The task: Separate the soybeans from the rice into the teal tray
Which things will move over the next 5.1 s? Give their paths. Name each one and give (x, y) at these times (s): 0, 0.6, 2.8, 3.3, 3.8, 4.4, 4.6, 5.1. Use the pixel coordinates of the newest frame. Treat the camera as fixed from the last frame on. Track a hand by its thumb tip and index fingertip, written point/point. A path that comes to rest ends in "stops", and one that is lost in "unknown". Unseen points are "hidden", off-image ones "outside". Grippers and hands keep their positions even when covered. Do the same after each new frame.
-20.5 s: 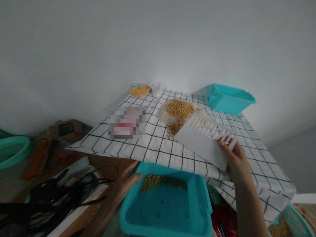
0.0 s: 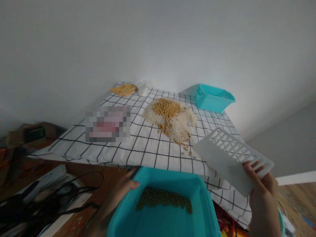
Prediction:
white slotted plastic scraper: (232, 159) (224, 163) (222, 159) (216, 166) (230, 158) (222, 138) (223, 145) (225, 152)
teal tray with soybeans: (164, 211) (167, 210) hidden (160, 208) (158, 207) (154, 200) (155, 200) (157, 201)
right hand: (244, 165)/(245, 165) (238, 169)/(239, 168) (235, 165)/(236, 167) (231, 170)/(231, 169) (242, 164)/(244, 163) (233, 143)/(233, 150) (233, 149)/(234, 155) (234, 155)/(235, 160)

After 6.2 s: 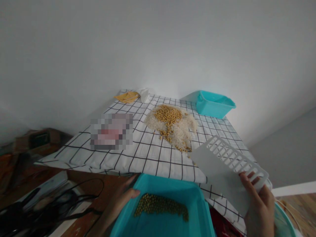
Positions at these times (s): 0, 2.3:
white slotted plastic scraper: (229, 171) (213, 164)
right hand: (240, 174)/(241, 175) (226, 165)/(226, 167)

